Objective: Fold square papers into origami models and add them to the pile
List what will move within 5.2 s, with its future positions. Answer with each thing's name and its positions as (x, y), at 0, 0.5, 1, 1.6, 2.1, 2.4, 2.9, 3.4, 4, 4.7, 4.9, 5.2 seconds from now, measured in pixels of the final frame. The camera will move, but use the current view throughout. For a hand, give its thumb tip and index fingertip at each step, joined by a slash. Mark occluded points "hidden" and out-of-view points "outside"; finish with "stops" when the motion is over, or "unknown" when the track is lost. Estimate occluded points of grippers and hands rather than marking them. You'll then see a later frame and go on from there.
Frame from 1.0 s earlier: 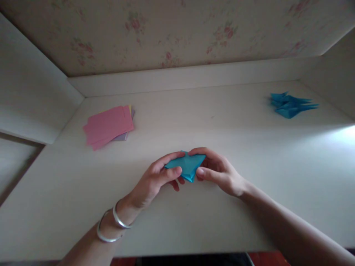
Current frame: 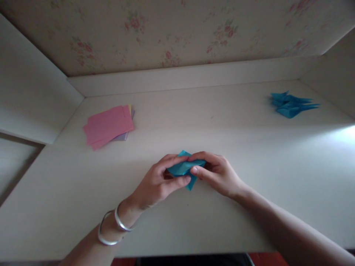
blue origami paper: (186, 168) (185, 171) (185, 171) (186, 175) (184, 179) (189, 176) (189, 169) (188, 170) (188, 176) (188, 178) (188, 178) (188, 180)
left hand: (189, 177)/(192, 160) (184, 171)/(189, 163) (186, 175)/(189, 165) (188, 185)/(194, 172) (189, 189)/(193, 181) (184, 171)/(184, 187) (183, 168)/(185, 172) (180, 166)/(179, 159) (184, 170)/(185, 157) (182, 168)/(186, 163) (183, 168)/(184, 166) (180, 163)/(181, 172)
right hand: (189, 170)/(185, 164) (193, 171)/(188, 168) (197, 168)/(191, 170) (198, 178)/(190, 172) (197, 183)/(193, 183) (199, 169)/(198, 178) (199, 166)/(200, 171) (195, 162)/(198, 169) (192, 165)/(196, 173) (190, 166)/(196, 173) (189, 168)/(195, 173) (190, 164)/(191, 170)

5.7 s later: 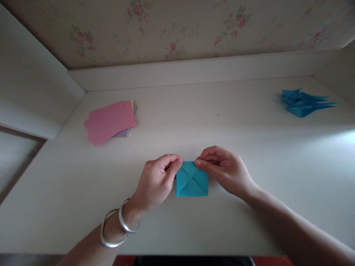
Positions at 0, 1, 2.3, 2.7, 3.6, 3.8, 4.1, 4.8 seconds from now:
blue origami paper: (192, 179) (203, 174) (196, 159) (193, 157) (193, 153) (192, 153) (191, 151) (189, 149)
left hand: (183, 161)/(183, 168) (187, 169)/(186, 173) (181, 158)/(179, 161) (179, 157)/(177, 159) (177, 153)/(175, 154) stops
right hand: (195, 162)/(200, 160) (196, 162)/(198, 152) (193, 164)/(195, 146) (193, 168)/(192, 149) (194, 168)/(193, 157) (193, 168)/(192, 157) (193, 169)/(192, 156) (194, 166)/(192, 150)

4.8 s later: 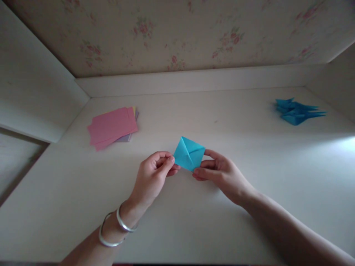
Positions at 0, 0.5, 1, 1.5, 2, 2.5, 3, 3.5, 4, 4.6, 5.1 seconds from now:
blue origami paper: (189, 154) (189, 152) (188, 161) (193, 167) (197, 175) (195, 162) (192, 159) (192, 161) (191, 168) (189, 176) (190, 178)
left hand: (176, 157)/(174, 157) (185, 167)/(184, 167) (183, 166)/(180, 162) (185, 179)/(187, 168) (186, 184)/(194, 179) (186, 175)/(192, 171) (183, 167)/(184, 168) (186, 172)/(189, 172) (186, 175)/(187, 158) (186, 171)/(188, 165) (185, 172)/(189, 170)
right hand: (194, 170)/(191, 156) (199, 157)/(195, 157) (205, 163)/(199, 159) (210, 173)/(200, 163) (206, 189)/(199, 178) (203, 166)/(207, 173) (201, 164)/(200, 167) (200, 162)/(201, 170) (196, 168)/(200, 174) (194, 168)/(197, 174) (192, 167)/(195, 174)

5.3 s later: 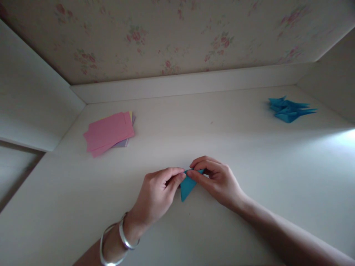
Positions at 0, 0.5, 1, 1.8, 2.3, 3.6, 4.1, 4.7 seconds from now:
left hand: (183, 175)/(186, 174) (179, 171)/(181, 173) (176, 168)/(178, 170) (178, 171)/(180, 171) (179, 174)/(181, 174) (181, 174)/(183, 175) (185, 175)/(184, 184) (183, 172)/(180, 186)
right hand: (189, 172)/(193, 177) (191, 172)/(190, 175) (193, 166)/(188, 162) (189, 168)/(186, 186) (188, 171)/(194, 194) (186, 180)/(196, 200) (188, 179)/(198, 198) (184, 181)/(191, 201)

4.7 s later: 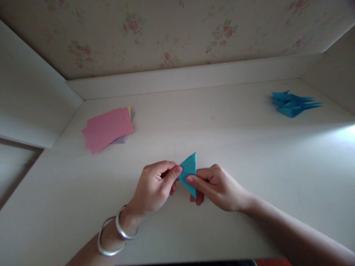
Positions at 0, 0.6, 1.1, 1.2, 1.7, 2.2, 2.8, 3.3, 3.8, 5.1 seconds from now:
blue origami paper: (189, 174) (185, 165) (183, 165) (183, 164) (190, 178) (191, 181) (190, 174) (196, 172) (187, 173) (184, 175)
left hand: (183, 168)/(180, 182) (177, 163)/(179, 170) (176, 161)/(177, 169) (177, 162)/(177, 170) (183, 168)/(185, 177) (180, 170)/(181, 184) (182, 168)/(183, 163) (195, 188)/(192, 164) (185, 176)/(189, 160) (183, 166)/(183, 159)
right hand: (184, 177)/(191, 197) (184, 183)/(199, 204) (189, 189)/(198, 207) (190, 187)/(197, 205) (195, 175)/(191, 196) (196, 176)/(190, 198) (193, 174)/(194, 166) (200, 173)/(192, 165) (193, 176)/(190, 162) (197, 184)/(180, 171)

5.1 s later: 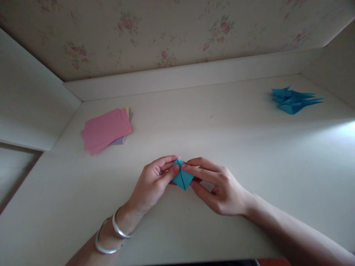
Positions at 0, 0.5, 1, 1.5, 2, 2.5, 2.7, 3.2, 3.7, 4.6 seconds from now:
blue origami paper: (183, 175) (182, 175) (183, 178) (185, 182) (182, 178) (183, 177) (183, 175) (183, 172) (189, 159) (190, 165)
left hand: (182, 166)/(181, 159) (181, 166)/(182, 161) (183, 170)/(184, 164) (187, 175)/(185, 168) (183, 170)/(181, 165) (182, 170)/(178, 168) (181, 166)/(175, 167) (178, 163)/(181, 162) (183, 173)/(185, 160) (177, 171)/(184, 164)
right hand: (195, 184)/(178, 171) (193, 177)/(179, 173) (190, 174)/(181, 169) (189, 173)/(181, 172) (188, 171)/(184, 168) (188, 168)/(191, 181) (187, 170)/(189, 180) (188, 172)/(191, 186) (191, 159)/(190, 171) (203, 163)/(193, 156)

